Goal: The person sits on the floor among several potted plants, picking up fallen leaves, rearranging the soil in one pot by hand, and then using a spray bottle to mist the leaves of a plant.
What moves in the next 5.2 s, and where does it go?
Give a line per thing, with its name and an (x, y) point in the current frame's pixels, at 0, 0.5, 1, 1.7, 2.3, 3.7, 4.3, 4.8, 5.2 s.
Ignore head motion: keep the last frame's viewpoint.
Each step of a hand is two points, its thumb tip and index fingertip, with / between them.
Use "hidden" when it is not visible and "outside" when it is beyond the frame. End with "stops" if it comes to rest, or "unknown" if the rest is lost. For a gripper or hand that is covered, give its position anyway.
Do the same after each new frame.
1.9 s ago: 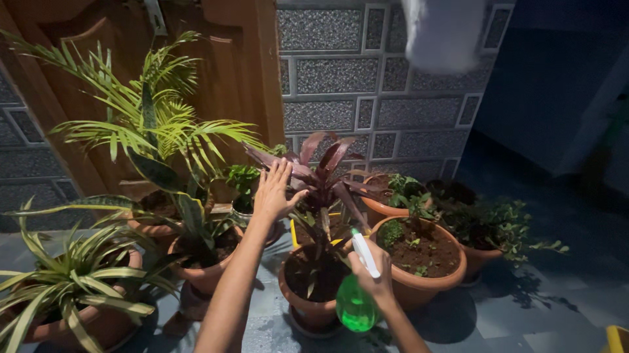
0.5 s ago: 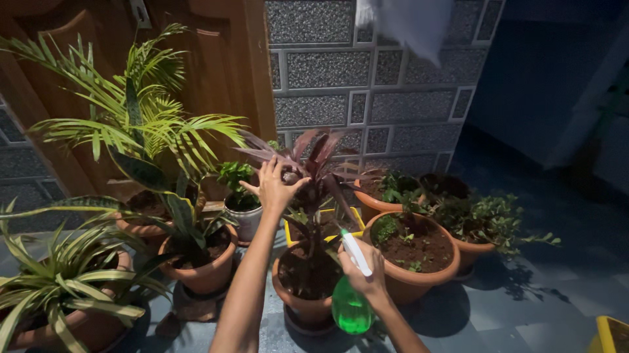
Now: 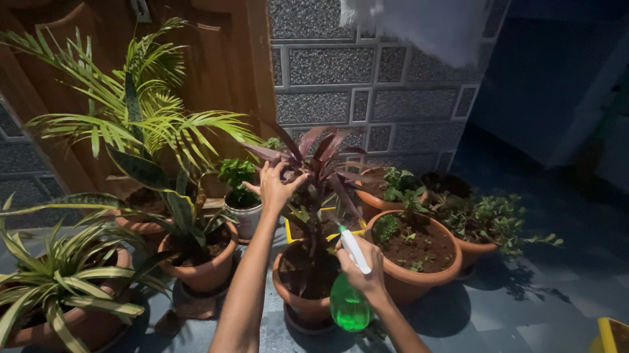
green spray bottle with white trigger head: (351, 292) (350, 290) (361, 291) (362, 284) (359, 285) (369, 285) (361, 282) (350, 282) (346, 281)
left hand: (306, 176)/(289, 165) (308, 180)/(290, 170) (346, 200)/(356, 177) (302, 147)/(298, 148) (304, 143)/(313, 149) (285, 147)/(277, 154) (274, 145)/(271, 146) (265, 144)/(269, 145) (261, 146)/(262, 146)
right hand: (342, 250)/(340, 246) (342, 248)/(339, 244) (356, 250)/(353, 246) (356, 244)/(352, 237) (354, 242)/(350, 239) (363, 244)/(359, 236) (342, 235)/(346, 236) (330, 238)/(334, 239) (331, 237)/(335, 242)

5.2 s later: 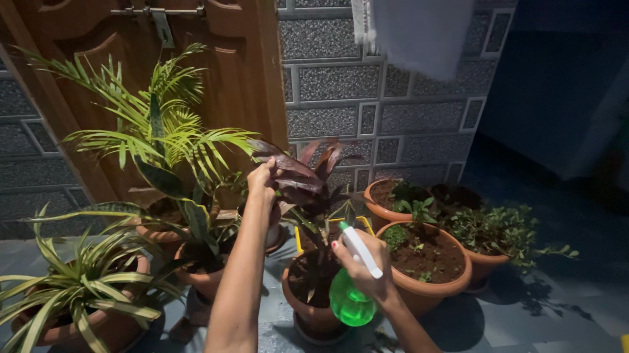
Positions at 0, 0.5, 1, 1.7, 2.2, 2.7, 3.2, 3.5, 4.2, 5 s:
green spray bottle with white trigger head: (353, 288) (377, 305) (383, 321) outside outside outside outside outside outside outside
purple-leaved plant in terracotta pot: (320, 260) (320, 260) (320, 260) (326, 264) (323, 267) (330, 266) (327, 277) (335, 264) (336, 274) (338, 273)
left hand: (273, 160)/(274, 160) (271, 162)/(271, 161) (284, 165)/(286, 166) (282, 266)/(275, 271) (299, 304)/(284, 310) (338, 318)/(322, 319) (288, 289)/(296, 304) (308, 303)/(312, 308) (301, 305)/(312, 314) (299, 298)/(306, 304)
right hand: (338, 245)/(342, 250) (368, 256)/(372, 258) (364, 275)/(369, 275) (370, 316)/(376, 314) (377, 337)/(385, 338) (375, 325)/(380, 325) (391, 344)/(397, 347) (383, 333)/(388, 336) (370, 337)/(376, 340) (360, 336)/(365, 339)

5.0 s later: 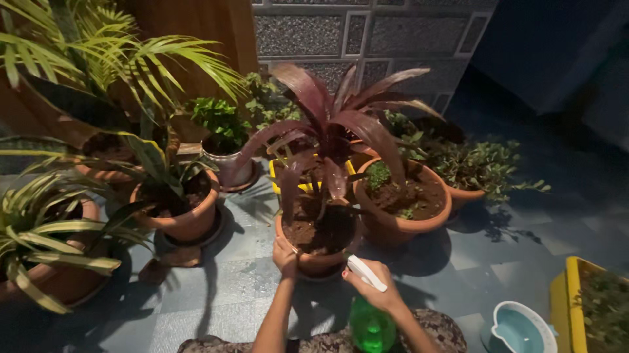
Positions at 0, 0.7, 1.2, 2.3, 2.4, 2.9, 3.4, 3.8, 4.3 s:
green spray bottle with white trigger head: (371, 317) (378, 305) (385, 305) (371, 325) (377, 330) (396, 326) (383, 310) (386, 311) (378, 306)
purple-leaved plant in terracotta pot: (320, 208) (331, 211) (333, 211) (341, 215) stops
left hand: (278, 232)/(286, 236) (305, 259)/(307, 261) (290, 221)/(293, 236) outside/(364, 314) outside/(375, 320) outside/(400, 320) (390, 335)/(386, 308) (394, 338)/(390, 304) (373, 322)/(367, 291)
right hand: (346, 273)/(351, 275) (356, 263)/(359, 264) (366, 264)/(368, 266) (363, 274)/(361, 274) (368, 278)/(364, 276) (375, 272)/(370, 267) (360, 260)/(364, 262) (359, 260)/(362, 260) (361, 258)/(368, 261)

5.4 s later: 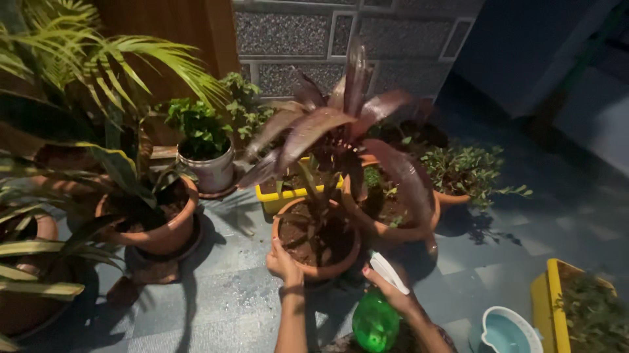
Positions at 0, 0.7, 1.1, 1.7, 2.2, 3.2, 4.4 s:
green spray bottle with white trigger head: (376, 312) (359, 324) (346, 306) (363, 287) (369, 275) (368, 278) (369, 284)
purple-leaved plant in terracotta pot: (319, 217) (320, 218) (322, 231) stops
left hand: (277, 236)/(284, 240) (287, 259)/(282, 260) (352, 335)/(347, 299) (362, 324)/(361, 268) (370, 313)/(369, 254) (364, 314)/(368, 256) (362, 320)/(371, 259)
right hand: (368, 271)/(368, 272) (340, 276)/(350, 285) (333, 261)/(333, 260) (347, 244)/(356, 241) (356, 227)/(361, 226) (359, 231)/(361, 231) (367, 238)/(370, 241)

